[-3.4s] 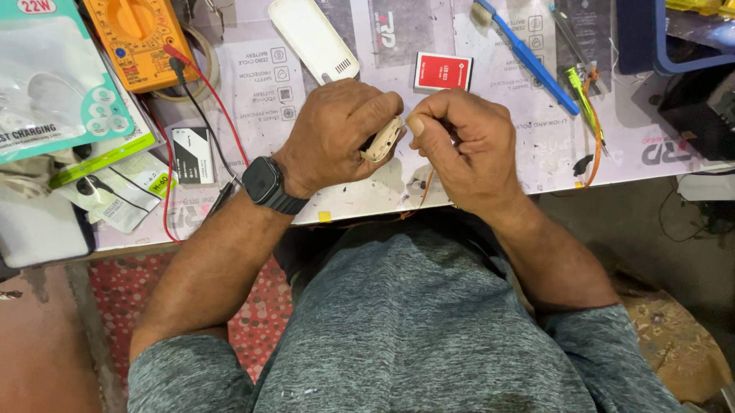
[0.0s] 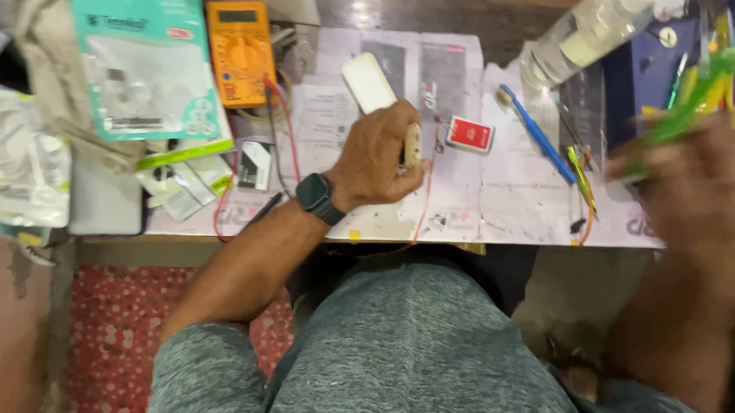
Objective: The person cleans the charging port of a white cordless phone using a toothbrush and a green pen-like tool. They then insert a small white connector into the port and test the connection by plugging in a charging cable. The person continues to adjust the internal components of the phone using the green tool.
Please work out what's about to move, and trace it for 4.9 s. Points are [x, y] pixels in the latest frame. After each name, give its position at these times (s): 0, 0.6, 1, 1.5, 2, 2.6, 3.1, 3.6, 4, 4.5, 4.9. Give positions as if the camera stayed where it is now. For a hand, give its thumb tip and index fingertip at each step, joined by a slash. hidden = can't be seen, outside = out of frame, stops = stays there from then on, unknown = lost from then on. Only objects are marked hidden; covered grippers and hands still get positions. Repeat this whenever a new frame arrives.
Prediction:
white keypad phone: [411, 146] [411, 155] [412, 161] [413, 172] [413, 171] [411, 173] [412, 161] [416, 144] stops
green utility knife: [678, 117] [466, 187] [469, 194] [511, 204] [493, 190] [499, 233] [521, 191] [515, 179] [510, 176] [507, 181] [503, 184]
left hand: [424, 157]/[416, 122] [437, 179]/[407, 133] [438, 184]/[408, 140] [436, 191]/[401, 157] [437, 188]/[399, 155] [431, 173]/[409, 150] [429, 169]/[410, 142] [436, 150]/[406, 125] [433, 148]/[404, 127] stops
right hand: [611, 162]/[597, 145] [473, 205]/[463, 203] [480, 203]/[477, 211] [524, 215]/[513, 183] [513, 201]/[494, 176] [465, 212]/[476, 196] [478, 177]/[473, 150] [457, 148]/[476, 138] [451, 147]/[470, 136] [448, 149]/[468, 139] [446, 150]/[466, 141]

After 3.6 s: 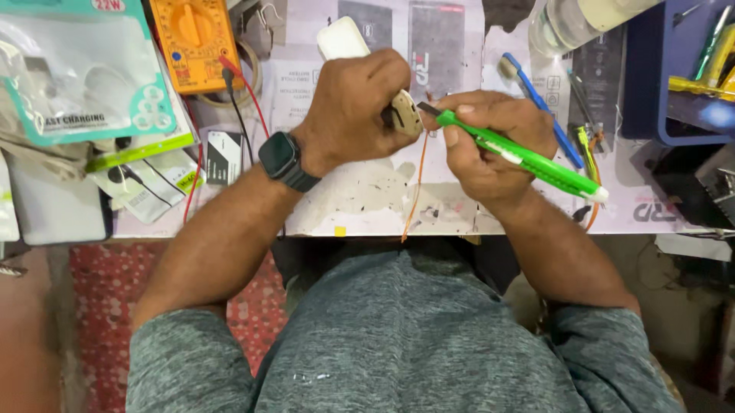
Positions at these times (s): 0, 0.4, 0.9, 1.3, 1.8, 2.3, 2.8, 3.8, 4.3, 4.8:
green utility knife: [517, 155] [511, 151] [507, 157] [503, 160] [485, 172] [480, 183] [479, 177] [491, 175] [486, 170] [483, 171]
left hand: [429, 120]/[394, 91] [426, 117]/[392, 93] [426, 118]/[390, 92] [422, 117]/[390, 91] [417, 122]/[394, 86] [420, 113]/[396, 86] [414, 119]/[399, 82] [414, 112]/[398, 79] [412, 116]/[398, 82] [420, 119]/[398, 84]
right hand: [451, 119]/[473, 106] [445, 116]/[467, 104] [442, 120]/[464, 108] [438, 121]/[461, 110] [428, 128]/[449, 122] [427, 128]/[442, 128] [424, 125]/[439, 122] [435, 122]/[447, 117] [429, 117]/[446, 113] [429, 118]/[450, 115]

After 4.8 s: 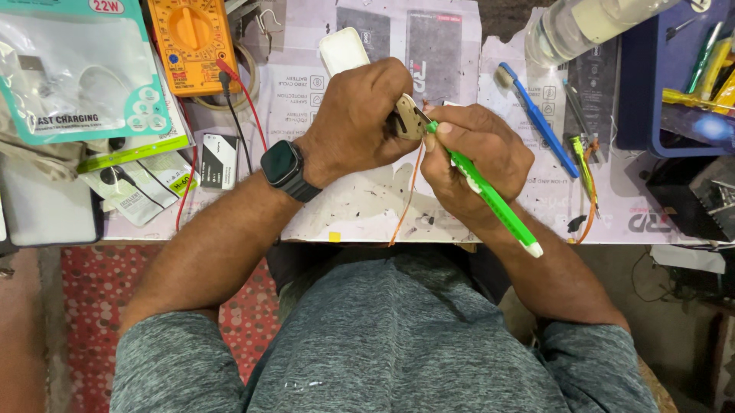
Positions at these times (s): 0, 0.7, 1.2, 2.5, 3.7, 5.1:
green utility knife: [481, 187] [485, 179] [479, 184] [477, 178] [483, 178] [495, 165]
left hand: [420, 131]/[399, 96] [411, 122]/[397, 86] [412, 125]/[398, 87] [407, 120]/[393, 86] stops

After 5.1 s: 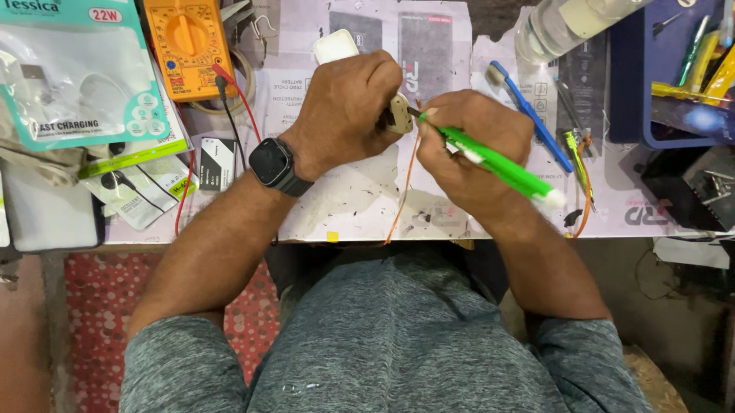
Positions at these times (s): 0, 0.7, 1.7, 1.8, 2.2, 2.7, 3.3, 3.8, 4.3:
white keypad phone: [399, 114] [400, 120] [399, 118] [394, 112] [393, 106] [395, 98] [354, 92] [360, 79] [366, 65]
green utility knife: [489, 158] [504, 171] [502, 173] [573, 169] [513, 172] [497, 156] stops
left hand: [400, 118]/[392, 86] [409, 120]/[392, 93] [404, 119]/[388, 91] [399, 116]/[387, 88] [391, 107]/[391, 81] [385, 93]/[381, 79] [366, 132]/[371, 106] [361, 113]/[359, 105] [372, 65]/[355, 71]
right hand: [426, 127]/[437, 118] [430, 131]/[454, 122] [438, 136]/[451, 125] [484, 137]/[500, 123] [514, 150]/[500, 139] [454, 123]/[453, 103] [457, 152]/[465, 137] [467, 152]/[472, 139] [450, 106]/[438, 102]

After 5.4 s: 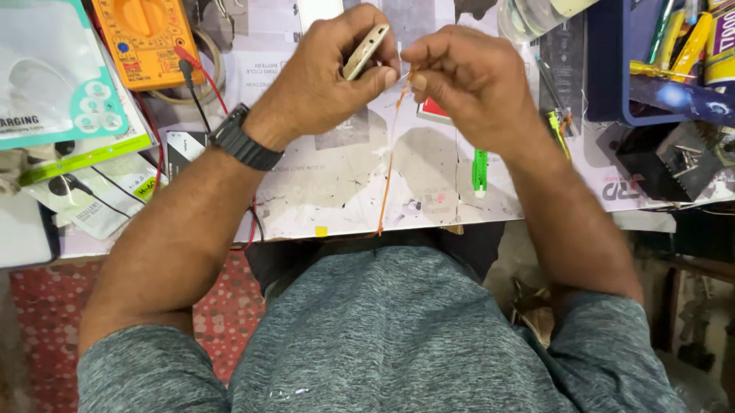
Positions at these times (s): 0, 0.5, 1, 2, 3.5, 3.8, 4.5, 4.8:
white keypad phone: [365, 52] [363, 32] [366, 40] [367, 52] [386, 92] [389, 92] [389, 96] [389, 103]
thin orange string: [389, 161] [399, 161] [403, 153] [409, 139] [412, 146] [412, 147] [412, 151] [421, 153]
left hand: [398, 74]/[384, 59] [403, 60]/[387, 45] [414, 43]/[400, 34] [410, 62]/[395, 42] [394, 85]/[397, 57] [395, 84]/[400, 54] [392, 92]/[400, 64] [389, 103]/[397, 76]
right hand: [419, 79]/[413, 60] [415, 83]/[420, 73] [424, 64]/[421, 50] [418, 65]/[426, 56] [415, 78]/[425, 72] [419, 76]/[427, 71] [417, 75]/[426, 76] [417, 79]/[423, 85]

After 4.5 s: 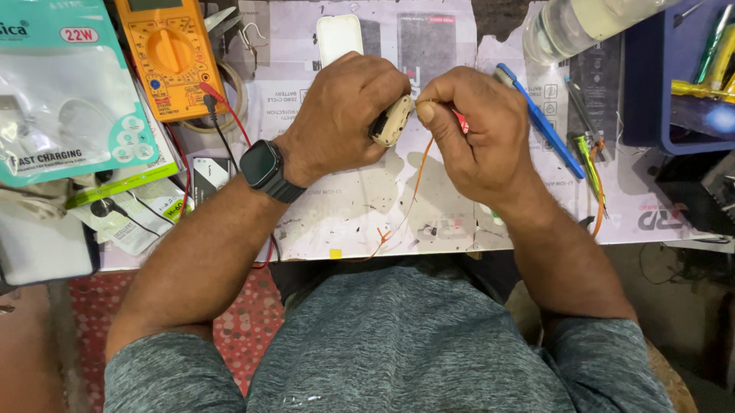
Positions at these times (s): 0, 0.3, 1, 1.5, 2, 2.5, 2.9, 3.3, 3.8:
white keypad phone: [394, 120] [394, 127] [389, 122] [393, 118] [391, 118] [394, 108] [396, 104] [394, 119] [394, 117]
white phone back cover: [340, 37] [340, 37] [340, 37] [340, 37] [340, 37] [340, 37] [368, 35] stops

